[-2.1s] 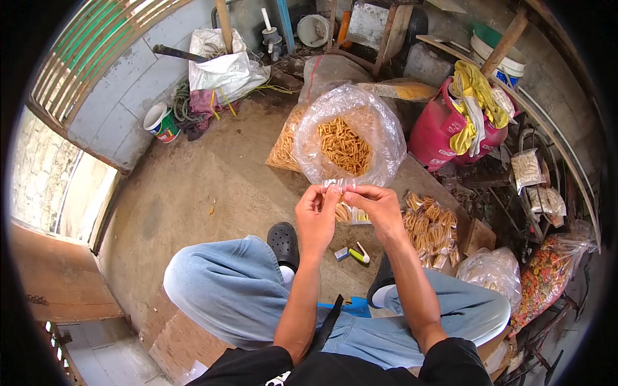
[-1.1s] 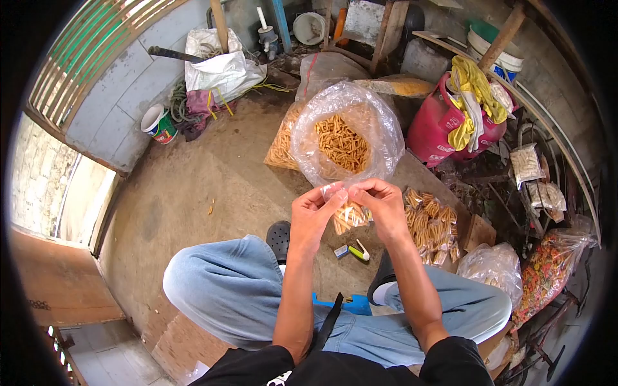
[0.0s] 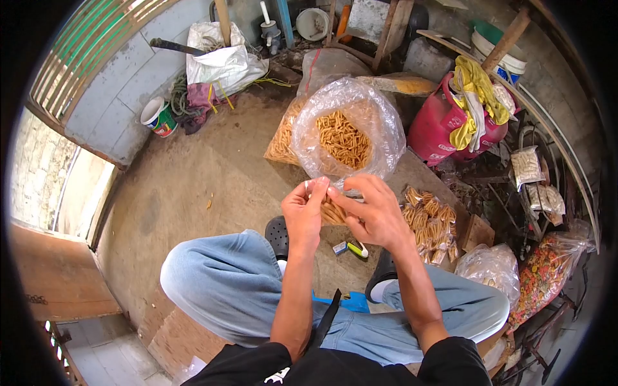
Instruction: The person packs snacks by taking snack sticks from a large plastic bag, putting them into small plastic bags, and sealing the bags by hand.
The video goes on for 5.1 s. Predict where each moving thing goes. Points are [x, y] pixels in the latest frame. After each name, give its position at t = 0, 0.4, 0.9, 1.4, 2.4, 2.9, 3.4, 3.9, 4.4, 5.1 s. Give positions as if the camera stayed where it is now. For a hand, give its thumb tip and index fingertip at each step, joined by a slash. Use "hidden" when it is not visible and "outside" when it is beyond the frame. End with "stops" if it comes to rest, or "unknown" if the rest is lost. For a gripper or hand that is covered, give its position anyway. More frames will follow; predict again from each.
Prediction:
small clear bag filled with snack sticks: [333, 205] [346, 206] [349, 203] [350, 204] [352, 208] [352, 208] [352, 212] [351, 209] [347, 211] [336, 206]
left hand: [323, 180]/[328, 181] [342, 187]/[343, 186] [339, 188]/[340, 181] [341, 187]/[336, 181] [349, 193]/[351, 185] [351, 196]/[351, 190] [352, 195]/[352, 194] [357, 198]/[357, 197] [352, 198]/[352, 198] [323, 182]/[332, 187]
right hand: [353, 210]/[336, 191] [349, 197]/[346, 191] [356, 188]/[354, 186] [357, 184]/[354, 182] [357, 188]/[356, 185] [359, 188]/[358, 188] [354, 191]/[354, 189] [359, 186]/[356, 188] [356, 193]/[353, 191] [348, 206]/[335, 189]

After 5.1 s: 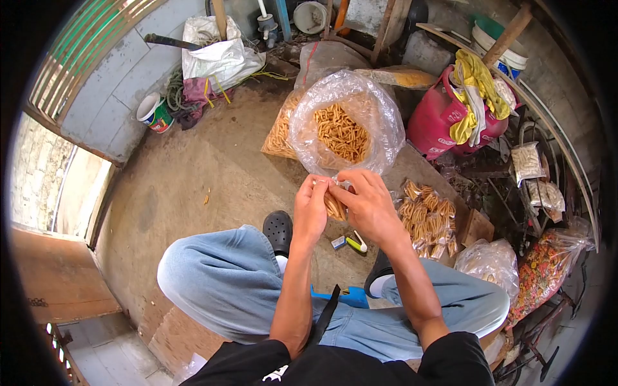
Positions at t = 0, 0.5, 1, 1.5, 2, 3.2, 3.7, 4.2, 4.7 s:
small clear bag filled with snack sticks: [334, 202] [347, 202] [347, 206] [347, 201] [343, 206] [346, 204] [346, 206] [339, 203] [323, 202]
left hand: [321, 176]/[331, 182] [339, 181]/[344, 185] [339, 182]/[346, 188] [331, 178]/[346, 185] [338, 183]/[336, 179] [340, 182]/[333, 182] [343, 187]/[345, 181] [327, 178]/[333, 183] [311, 174]/[319, 176]
right hand: [347, 202]/[333, 184] [353, 194]/[351, 180] [353, 196]/[347, 180] [356, 180]/[351, 178] [353, 184]/[350, 177] [353, 194]/[349, 182] [350, 196]/[347, 188] [347, 190]/[343, 177] [341, 207]/[328, 181]

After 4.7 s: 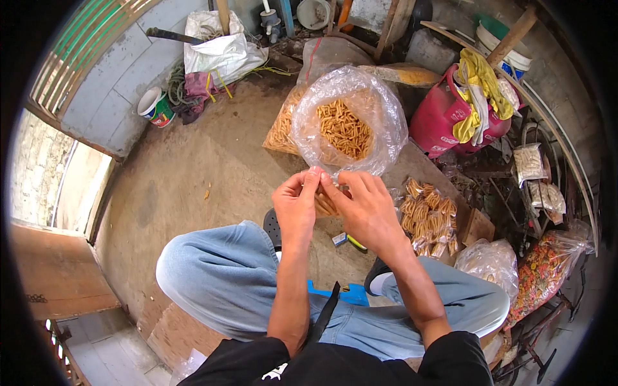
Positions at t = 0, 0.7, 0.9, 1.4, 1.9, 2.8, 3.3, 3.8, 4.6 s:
small clear bag filled with snack sticks: [326, 198] [349, 204] [350, 204] [349, 205] [354, 205] [354, 204] [355, 199] [342, 195] [350, 196]
left hand: [314, 170]/[322, 172] [349, 182]/[348, 174] [348, 181]/[347, 171] [334, 180]/[346, 185] [353, 185]/[354, 175] [361, 189]/[359, 186] [356, 183]/[358, 187] [334, 175]/[343, 180] [351, 180]/[350, 180]
right hand: [345, 204]/[332, 177] [353, 191]/[351, 183] [352, 188]/[351, 185] [358, 187]/[357, 184] [357, 186]/[358, 183] [363, 187]/[360, 182] [364, 178]/[362, 173] [357, 197]/[346, 177] [360, 179]/[359, 178]

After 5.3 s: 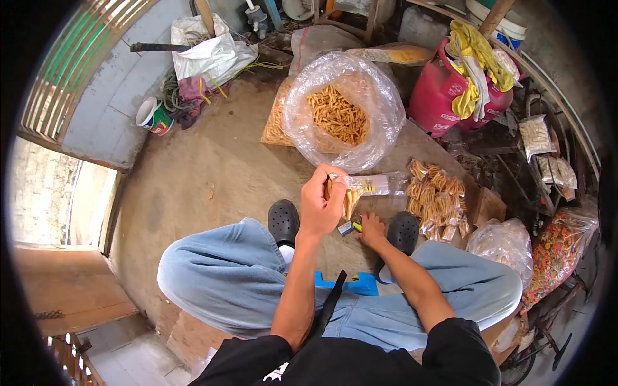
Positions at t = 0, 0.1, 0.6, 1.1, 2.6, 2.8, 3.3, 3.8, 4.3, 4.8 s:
small clear bag filled with snack sticks: [345, 196] [348, 196] [347, 191] [370, 200] [357, 200] [349, 196] [340, 183] [390, 165] [443, 200] hidden
lime-green stapler: [359, 227] [358, 227] [379, 152] [407, 202] [390, 192] [368, 218] [366, 231] stops
left hand: [339, 177]/[340, 179] [341, 179]/[344, 181] [343, 177]/[346, 171] [366, 197]/[379, 172] [352, 180]/[361, 175] [350, 181]/[354, 178] [336, 165]/[342, 165] [326, 163]/[329, 157] stops
right hand: [356, 236]/[366, 214] [360, 236]/[364, 214] [376, 163]/[368, 148] [399, 228]/[392, 190] [378, 201]/[382, 189] [360, 227]/[369, 215] [359, 179]/[353, 189] [387, 163]/[389, 159] [438, 204]/[451, 204] [376, 184]/[374, 176]

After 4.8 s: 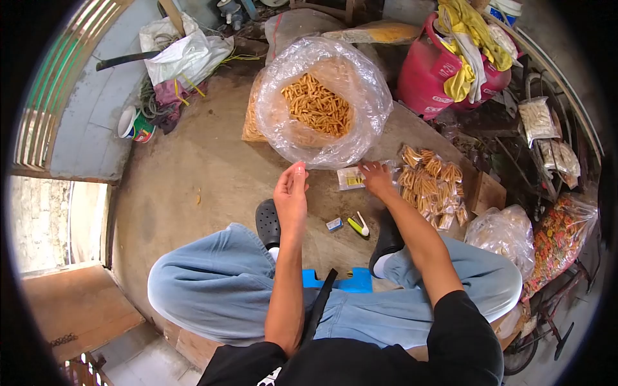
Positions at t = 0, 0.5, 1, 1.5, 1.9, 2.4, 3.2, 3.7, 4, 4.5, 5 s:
small clear plastic bag: hidden hidden [384, 173] [388, 179] [393, 181] [390, 184] [299, 173] [289, 184] [289, 182] [306, 191] [295, 194]
left hand: [299, 168]/[303, 164] [302, 170]/[306, 165] [305, 169]/[307, 166] [304, 171]/[307, 166] [309, 172]/[311, 167] [305, 174]/[308, 168] [285, 178]/[285, 177] [263, 174]/[280, 203] [246, 179]/[282, 192] [284, 186]/[293, 183] [270, 182]/[288, 196]
right hand: [365, 176]/[362, 167] [372, 182]/[370, 176] [392, 182]/[396, 165] [405, 176]/[404, 172] [402, 184]/[403, 181] [402, 181]/[401, 178] [329, 169]/[323, 177] [304, 197]/[292, 158] [315, 177]/[318, 175] [317, 177]/[339, 194] [318, 199]/[321, 190]

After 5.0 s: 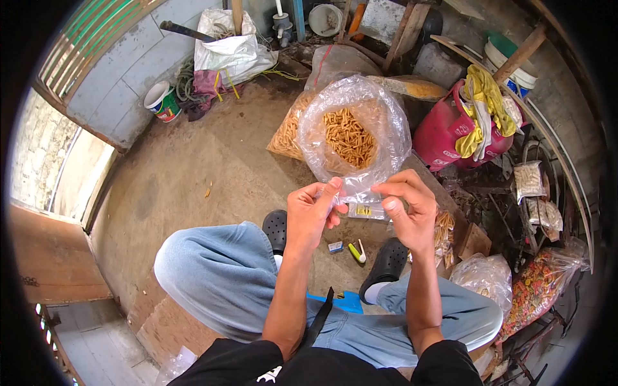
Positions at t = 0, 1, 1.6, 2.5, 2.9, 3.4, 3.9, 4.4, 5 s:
small clear plastic bag: [356, 191] [352, 186] [323, 189] [327, 187] [330, 185] [327, 183] [338, 180] [342, 185] [333, 181]
small bunch of snack sticks: hidden hidden hidden hidden [349, 121] [357, 147] [371, 179] [357, 186] [333, 187]
left hand: [334, 178]/[341, 195] [332, 177]/[337, 181] [307, 178]/[314, 176] [319, 178]/[327, 176] [321, 176]/[329, 173] [314, 175]/[319, 172] [313, 171]/[317, 169] [316, 172]/[333, 164] [302, 173]/[325, 164]
right hand: [382, 195]/[381, 191] [375, 182]/[359, 170] [350, 186]/[335, 188] [347, 132]/[352, 129] [340, 117]/[349, 118] [358, 141]/[353, 143] [384, 187]/[381, 176] [366, 192]/[367, 179] [365, 194]/[363, 183]

